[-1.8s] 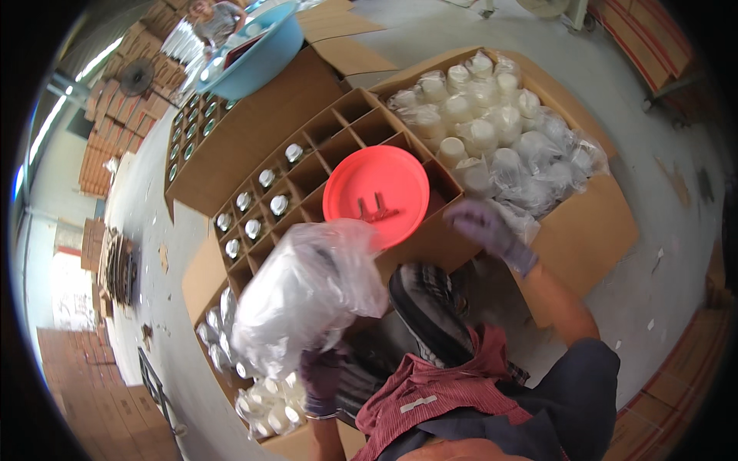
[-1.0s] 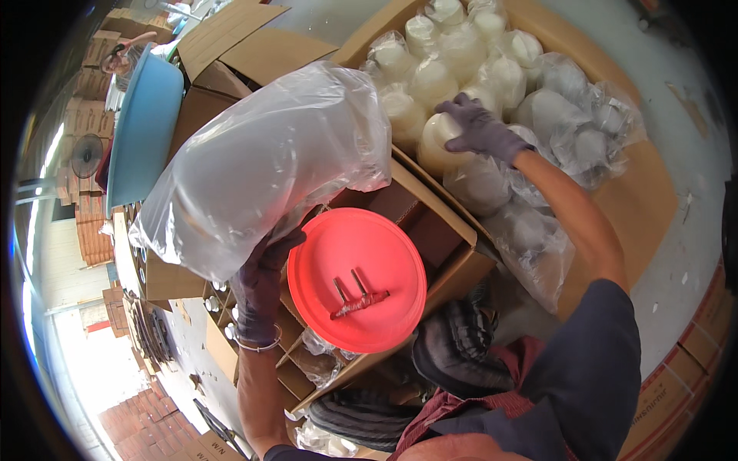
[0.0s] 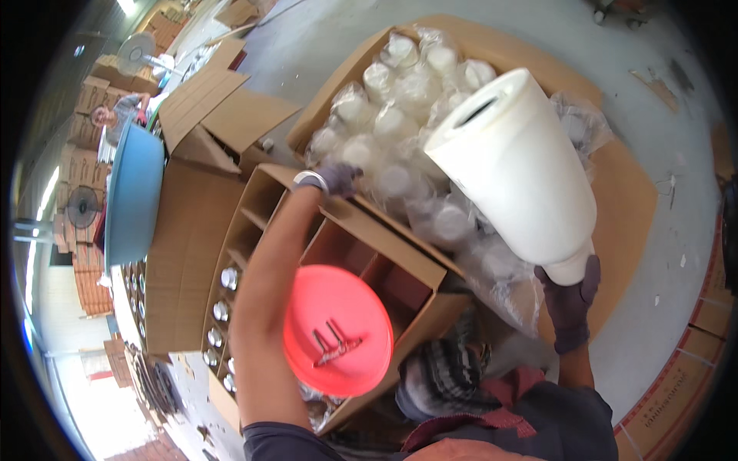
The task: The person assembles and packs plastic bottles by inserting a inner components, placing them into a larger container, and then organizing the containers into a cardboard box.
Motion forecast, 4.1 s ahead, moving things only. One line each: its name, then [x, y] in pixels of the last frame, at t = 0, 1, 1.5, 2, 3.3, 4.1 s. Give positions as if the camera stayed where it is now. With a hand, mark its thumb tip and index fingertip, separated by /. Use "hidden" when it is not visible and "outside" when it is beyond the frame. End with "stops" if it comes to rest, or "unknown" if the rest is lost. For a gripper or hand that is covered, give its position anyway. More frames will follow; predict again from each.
cream flask body with handle: [517, 171] outside outside outside outside outside
cream cup-shaped cap: [567, 265] [313, 337] stops
round cream base with black center: [476, 112] outside outside outside outside [294, 384]
left hand: [355, 195]/[357, 178] outside/[349, 460] outside outside outside outside/[367, 453]
right hand: [588, 253]/[567, 227] [319, 386]/[290, 378] outside outside outside [291, 343]/[286, 322]

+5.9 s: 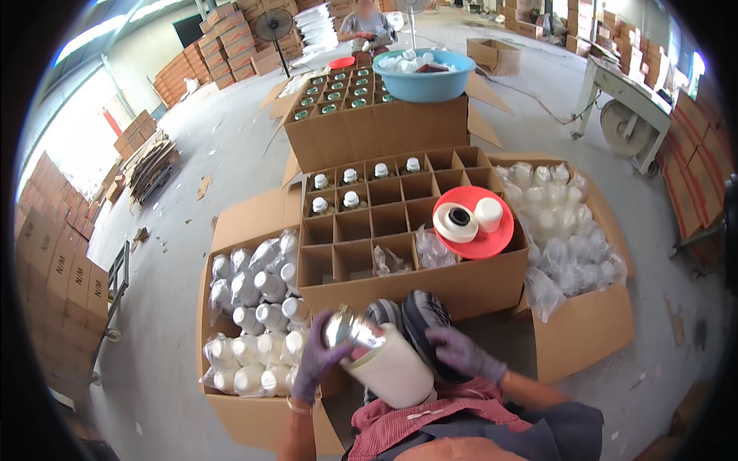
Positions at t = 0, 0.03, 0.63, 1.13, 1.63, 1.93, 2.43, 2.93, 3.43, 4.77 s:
cream flask body with handle: [392, 369] [388, 370] [372, 375] [377, 331] [394, 327] [416, 361] [413, 358] [413, 358] [417, 367] [447, 355]
round cream base with black center: [455, 221] [455, 221] [455, 221] [455, 221] [455, 221] [455, 221] [437, 212] [436, 288] [415, 335] [489, 348]
silver glass flask liner: [352, 334] [342, 340] [394, 368] [404, 295] [378, 307] [390, 320] [413, 343] [413, 343] hidden hidden
left hand: [352, 346]/[331, 313] [346, 353]/[325, 325] [380, 379]/[375, 348] [392, 352]/[392, 335] [389, 317]/[378, 304] [422, 347]/[407, 338] [403, 278]/[404, 263] [431, 327]/[451, 294] [412, 362]/[426, 332] [418, 361]/[426, 342]
right hand: [439, 355]/[431, 336] [441, 368]/[433, 346] [398, 400]/[365, 354] [386, 334]/[390, 262] [424, 370]/[428, 344] [458, 280]/[462, 270] [444, 229]/[436, 207] [433, 288]/[420, 273] [417, 317]/[413, 309] [477, 309]/[449, 321]

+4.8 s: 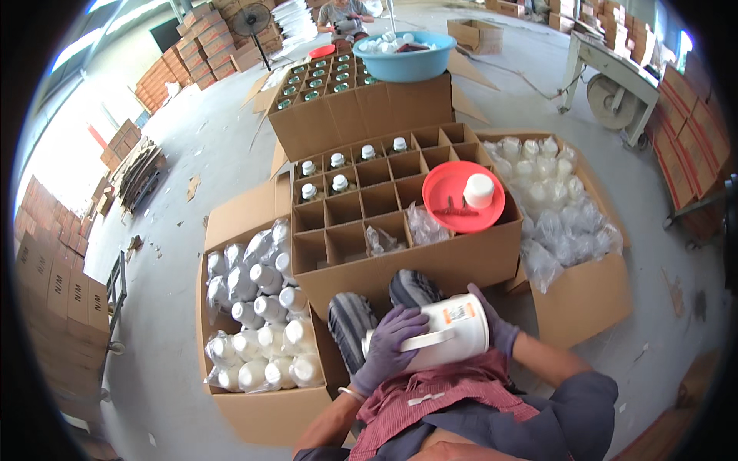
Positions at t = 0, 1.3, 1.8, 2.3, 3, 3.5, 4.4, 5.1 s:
cream flask body with handle: [441, 333] [401, 310] [399, 314] [362, 320] [365, 306] [363, 323] [361, 319] [329, 241]
cream cup-shaped cap: [479, 190] [479, 190] [479, 190] [479, 190] [479, 190] [479, 190] [469, 193] [391, 260]
round cream base with black center: [482, 322] hidden hidden [380, 288] [383, 295] [384, 292] [375, 291] [288, 226]
left hand: [413, 342]/[418, 322] [369, 301]/[375, 292] [358, 301]/[363, 297] [321, 318]/[330, 313] [317, 324]/[327, 320] [324, 323]/[333, 320] [323, 320]/[330, 317] [381, 286]/[369, 270]
right hand: [466, 285]/[440, 300] [424, 287]/[407, 266] [421, 306]/[396, 267] [420, 333]/[380, 289] [434, 446]/[399, 440] [421, 364]/[404, 356] [467, 200]/[458, 169] [390, 277]/[394, 255]

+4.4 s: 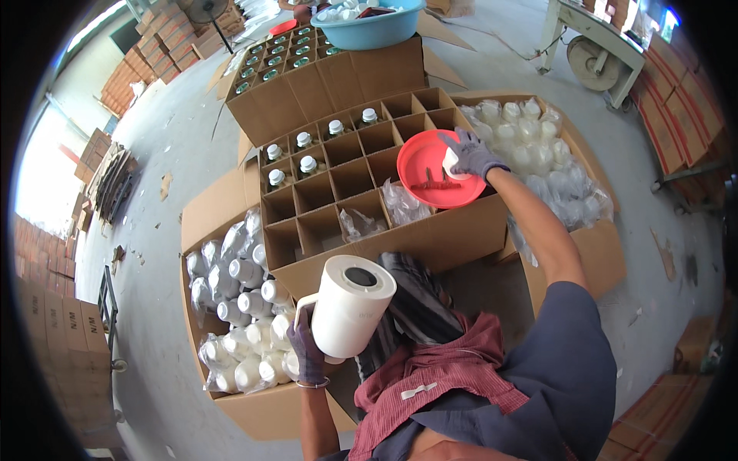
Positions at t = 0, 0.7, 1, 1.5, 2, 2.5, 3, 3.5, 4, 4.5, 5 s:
cream flask body with handle: [348, 309] [302, 234] [344, 245] [339, 305] [349, 316] [348, 313] [347, 311] [344, 310] [351, 312] [349, 294] [349, 297]
cream cup-shaped cap: [455, 163] [373, 251] [356, 296] [335, 352] [335, 366] [335, 362] [332, 357] [320, 343] [323, 346] hidden hidden
round cream base with black center: [360, 278] [256, 223] [311, 214] [339, 272] [360, 286] [358, 283] [358, 284] [364, 291] [378, 294] [368, 276] [377, 279]
red two-pronged wrench: [435, 184] [435, 184] [435, 184] [435, 184] [428, 186] [450, 133] [416, 141] [392, 293] [375, 295] [409, 253] [399, 290]
left hand: [309, 312]/[316, 307] [365, 276]/[350, 259] [358, 280]/[345, 266] [289, 307]/[306, 301] [308, 318]/[317, 316] [309, 314]/[320, 312] [329, 313]/[323, 303] [326, 292]/[331, 283] [324, 302]/[327, 297] [302, 294]/[310, 289] [305, 281]/[315, 279]
right hand: [453, 169]/[442, 136] [373, 269]/[375, 244] [384, 266]/[360, 294] outside [434, 192]/[429, 176] [453, 121]/[453, 133] [433, 143]/[427, 148] [381, 282]/[373, 287] [376, 294]/[373, 292] [407, 264]/[400, 258] [398, 283]/[387, 281]

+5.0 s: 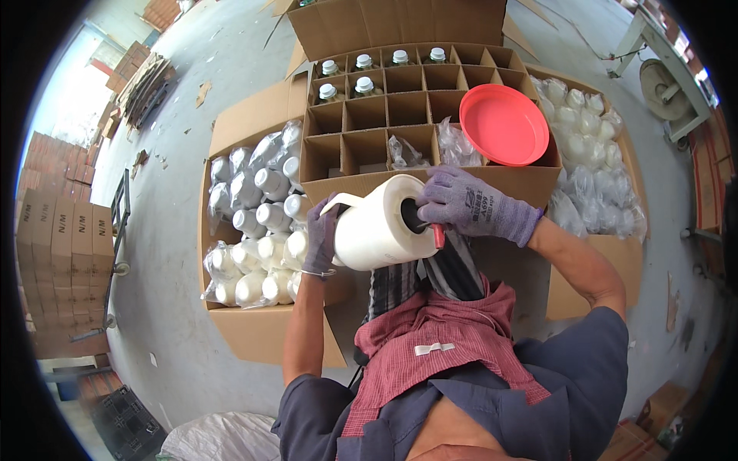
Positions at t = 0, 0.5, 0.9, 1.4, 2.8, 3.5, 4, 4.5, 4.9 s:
cream flask body with handle: [378, 227] [387, 250] [432, 282] [423, 284] [424, 292] [424, 292] [438, 280] [301, 253] [217, 237]
cream cup-shaped cap: hidden hidden [421, 226] [403, 231] [416, 240] [416, 240] [423, 230] [267, 289] [204, 240]
round cream base with black center: [412, 216] [430, 264] hidden hidden hidden hidden hidden hidden hidden
red two-pronged wrench: [437, 229] [505, 155] [512, 138] stops
clear plastic bag: hidden hidden hidden [583, 177] [408, 147] [432, 225] [428, 270] [296, 264] [212, 240]
left hand: [337, 199]/[347, 201] [358, 215]/[363, 214] [421, 275]/[430, 254] [401, 293]/[397, 260] [362, 162]/[372, 164] [392, 313]/[391, 291] [408, 295]/[398, 277] [327, 297]/[318, 282] [231, 247]/[227, 243]
right hand: [437, 223]/[427, 217] [493, 167]/[495, 162] [524, 132]/[526, 123] [568, 156]/[582, 160] [461, 143]/[460, 115] [464, 294]/[466, 285] [482, 331]/[473, 326] [330, 232]/[317, 217] [343, 254]/[330, 242]

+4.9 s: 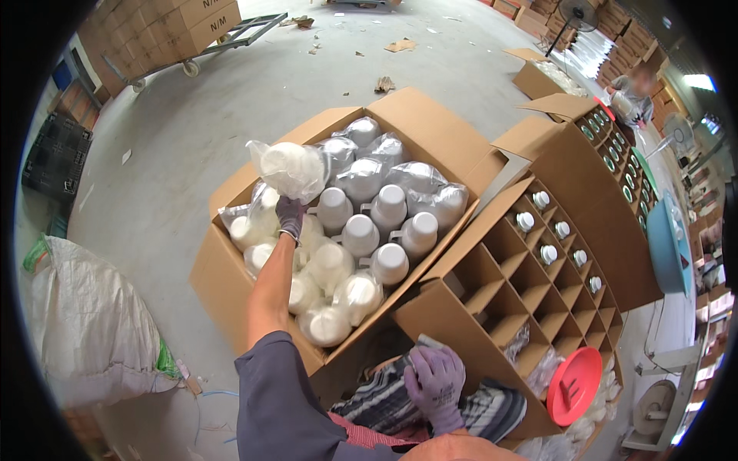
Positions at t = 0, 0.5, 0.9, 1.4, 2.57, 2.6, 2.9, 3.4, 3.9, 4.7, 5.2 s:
cream flask body with handle: [294, 173] [318, 178] [297, 178] [302, 195] [301, 182] [300, 182] [299, 182] [308, 185] [314, 184] stops
cream cup-shaped cap: [283, 161] [321, 167] [301, 168] [307, 183] [302, 171] [301, 170] [300, 168] [305, 171] [311, 171] stops
clear plastic bag: [288, 169] [310, 170] [281, 172] [305, 193] [301, 179] [300, 179] [301, 180] [309, 185] stops
grey flask body with handle: [334, 212] [334, 212] [334, 212] [334, 212] [334, 212] [334, 212] [334, 212] [334, 212] [341, 210] [367, 183] [498, 326]
grey cup-shaped cap: [332, 201] [332, 201] [332, 201] [332, 201] [332, 201] [332, 201] [332, 201] [332, 201] [340, 201] [400, 198] [575, 383]
left hand: [296, 197]/[296, 189] [316, 206]/[304, 202] [313, 172]/[314, 168] [353, 188]/[347, 189] [314, 202]/[310, 193] [315, 203]/[310, 193] [302, 210]/[300, 207] [316, 212]/[317, 213] [325, 209]/[329, 214] [332, 190]/[335, 181] [415, 337]/[420, 322]
right hand: [409, 370]/[413, 353] [416, 380]/[416, 368] [406, 382]/[405, 373] [383, 255]/[382, 247] [316, 182]/[325, 174] [314, 183]/[325, 172] [327, 224]/[320, 197] [335, 224]/[328, 196] [342, 219]/[340, 191] [419, 226]/[395, 221] [569, 375]/[596, 362]

